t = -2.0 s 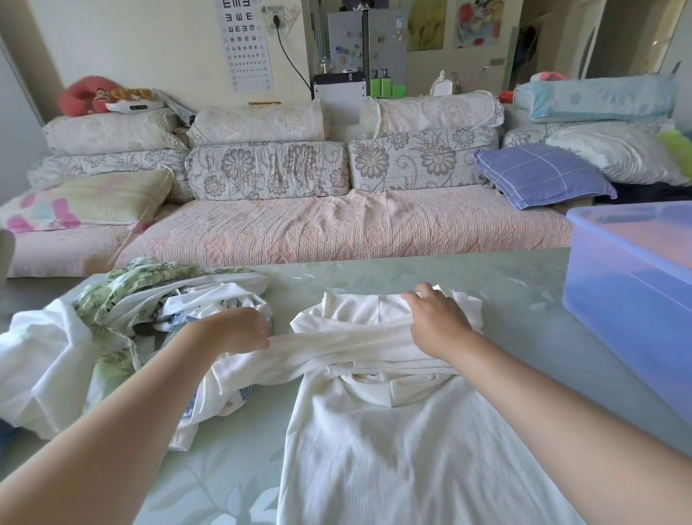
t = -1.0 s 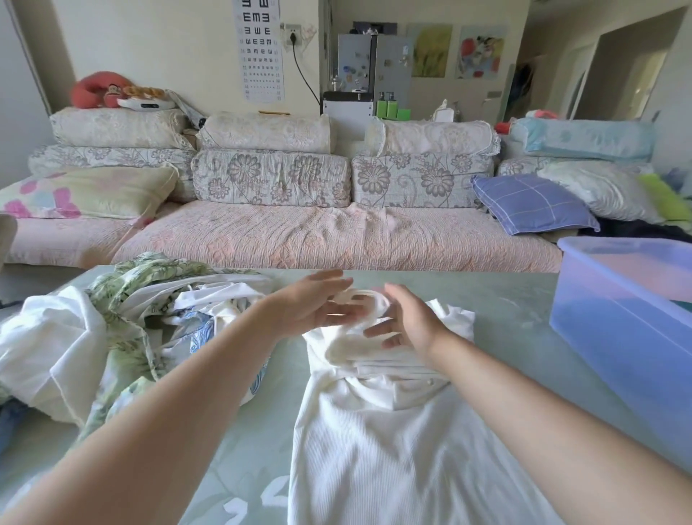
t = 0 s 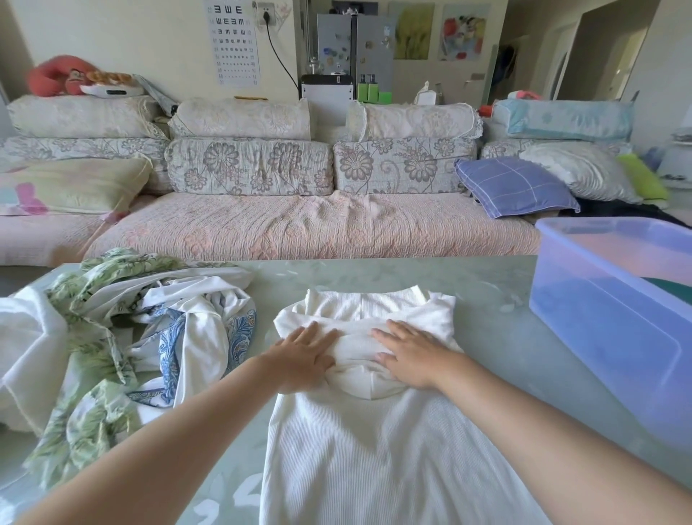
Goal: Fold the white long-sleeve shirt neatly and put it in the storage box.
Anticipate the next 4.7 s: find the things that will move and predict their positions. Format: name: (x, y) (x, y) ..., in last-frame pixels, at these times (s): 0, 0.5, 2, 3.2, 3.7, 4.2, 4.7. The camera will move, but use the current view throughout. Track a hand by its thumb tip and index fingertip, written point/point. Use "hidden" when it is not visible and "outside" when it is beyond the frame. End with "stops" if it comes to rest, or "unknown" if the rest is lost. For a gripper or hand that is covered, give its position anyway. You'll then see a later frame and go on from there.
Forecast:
white long-sleeve shirt: (373, 401) (380, 420) (372, 417) (401, 396) (398, 399) (388, 385) (384, 382)
left hand: (332, 356)/(336, 328) (299, 396)/(266, 370) (326, 329)/(320, 321) (368, 340)/(363, 316) (352, 326)/(345, 319) (336, 302)/(337, 277) (357, 315)/(358, 303)
right hand: (376, 351)/(374, 328) (368, 390)/(357, 342) (345, 331)/(331, 316) (388, 341)/(396, 339) (381, 362)/(367, 326) (367, 342)/(362, 310) (367, 336)/(364, 303)

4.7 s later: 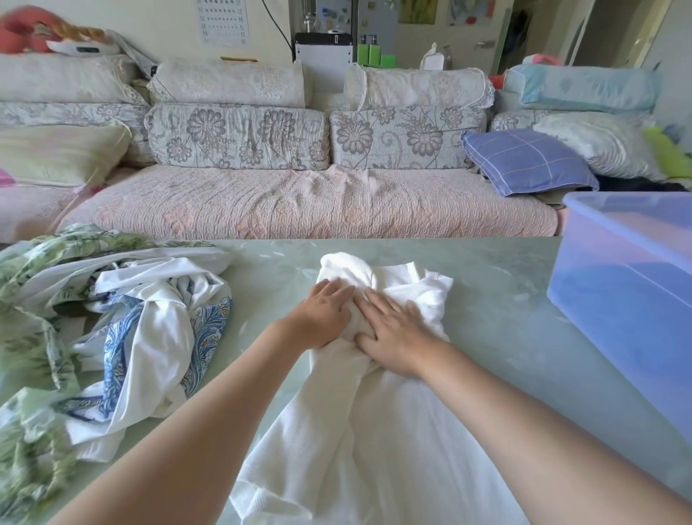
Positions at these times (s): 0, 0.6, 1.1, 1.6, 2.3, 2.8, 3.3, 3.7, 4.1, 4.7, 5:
white long-sleeve shirt: (378, 384) (379, 430) (392, 443) (395, 440) (380, 450) (385, 429) (393, 421) (392, 404) (392, 399) (358, 383) (356, 378)
left hand: (348, 305)/(351, 291) (337, 445)/(312, 387) (289, 429)/(286, 444) outside outside (339, 473)/(340, 397) (347, 330)/(363, 319) (373, 324)/(370, 309) (364, 325)/(362, 298) (318, 268)/(320, 254) (331, 293)/(337, 288)
right hand: (359, 331)/(357, 291) (363, 418)/(356, 400) outside/(320, 471) (371, 444)/(387, 404) (362, 524)/(355, 493) (340, 505)/(338, 422) (411, 361)/(407, 323) (421, 319)/(414, 323) (428, 317)/(443, 317) (347, 305)/(329, 282) (343, 305)/(348, 270)

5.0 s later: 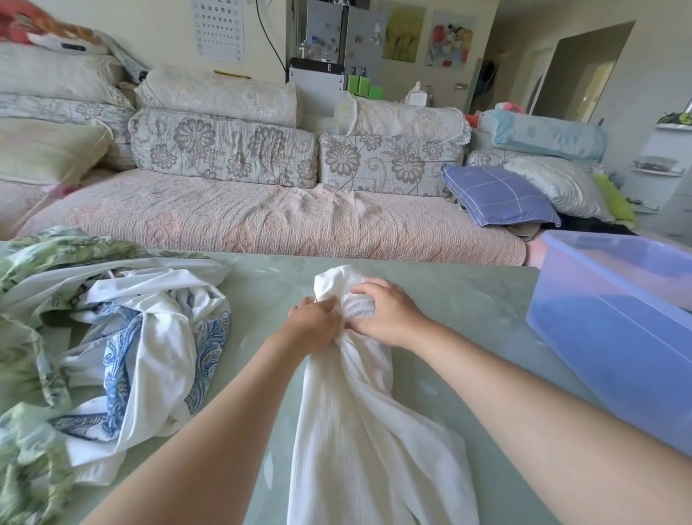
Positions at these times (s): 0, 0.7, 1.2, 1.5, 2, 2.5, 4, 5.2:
white long-sleeve shirt: (357, 395) (352, 396) (365, 410) (367, 429) (362, 456) (352, 449) (338, 462) (342, 474)
left hand: (335, 310)/(338, 306) (330, 304)/(331, 292) (363, 332)/(360, 328) (358, 352)/(384, 335) (345, 374)/(338, 369) (302, 484)/(287, 502) (319, 444)/(313, 467) outside/(335, 422)
right hand: (348, 323)/(351, 289) (336, 324)/(348, 292) (371, 343)/(372, 327) (399, 440)/(399, 409) outside (378, 488)/(360, 431) (332, 386)/(324, 343) (356, 521)/(340, 440)

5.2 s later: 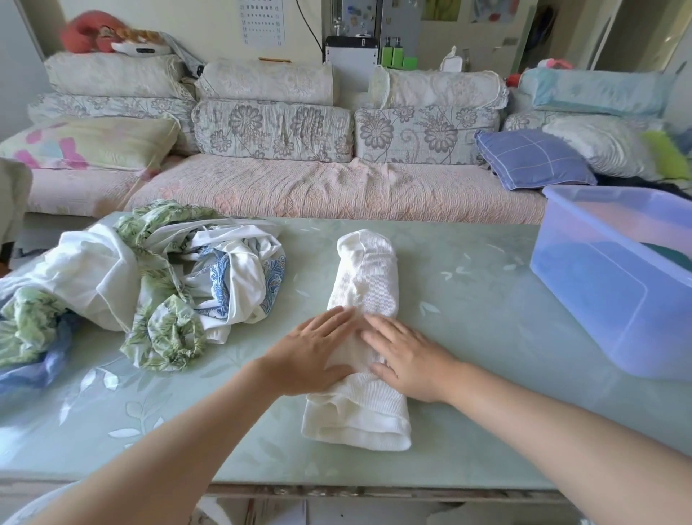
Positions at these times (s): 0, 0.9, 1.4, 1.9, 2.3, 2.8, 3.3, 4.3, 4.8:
white long-sleeve shirt: (362, 341) (373, 311) (371, 303) (371, 305) (372, 291) (386, 303) (381, 297) (383, 302) (390, 302)
left hand: (357, 366)/(358, 313) (369, 358)/(355, 343) (375, 339)/(383, 315) (364, 372)/(365, 302) (356, 329)/(360, 326) (373, 284)/(378, 275) (389, 344)/(381, 281) (374, 301)/(365, 281) (383, 290)/(387, 266)
right hand: (369, 362)/(363, 328) (391, 326)/(403, 336) (390, 301)/(403, 275) (377, 333)/(374, 299) (393, 335)/(384, 322) (409, 292)/(409, 313) (404, 289)/(398, 272) (405, 287)/(405, 267) (399, 274)/(402, 249)

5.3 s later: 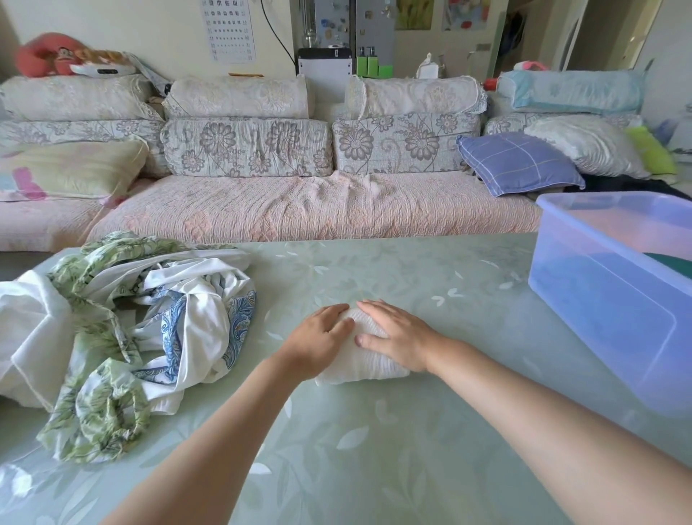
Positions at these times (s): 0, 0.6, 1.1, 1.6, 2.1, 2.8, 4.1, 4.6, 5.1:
white long-sleeve shirt: (360, 349) (357, 336) (391, 323) (410, 345) (415, 355) (401, 362) outside outside outside
left hand: (348, 319)/(346, 305) (348, 310)/(339, 295) (384, 328)/(363, 339) (411, 333)/(371, 309) (377, 371)/(402, 316) (374, 367)/(395, 322) (672, 213)/(654, 152) outside outside
right hand: (355, 337)/(359, 297) (374, 357)/(361, 302) (425, 391)/(424, 317) (422, 344)/(431, 317) (416, 387)/(417, 278) (404, 396)/(396, 320) (687, 207)/(673, 142) outside outside

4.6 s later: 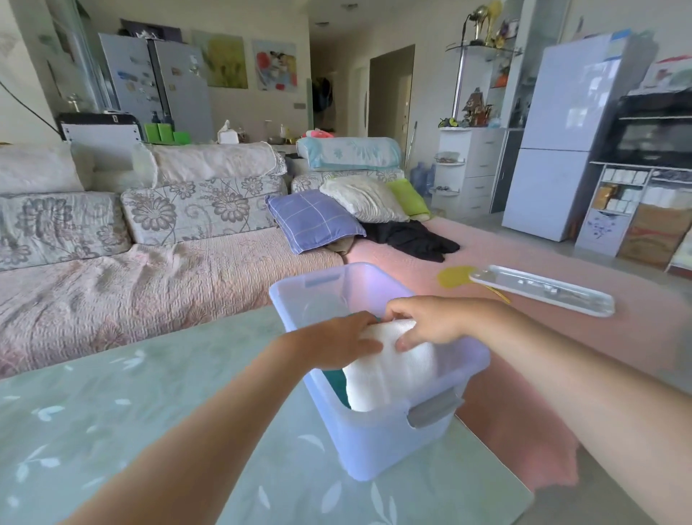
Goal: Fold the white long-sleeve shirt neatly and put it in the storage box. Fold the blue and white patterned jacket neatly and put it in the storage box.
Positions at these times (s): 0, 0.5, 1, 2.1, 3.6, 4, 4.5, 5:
white long-sleeve shirt: (389, 368) (393, 394) (398, 396) (397, 397) hidden hidden hidden hidden
left hand: (380, 343)/(378, 324) (387, 390)/(381, 375) (362, 376)/(356, 380) (337, 323)/(344, 320) outside outside outside outside
right hand: (396, 349)/(387, 329) (408, 383)/(393, 373) (407, 372)/(395, 364) (349, 321)/(352, 340) outside outside outside outside

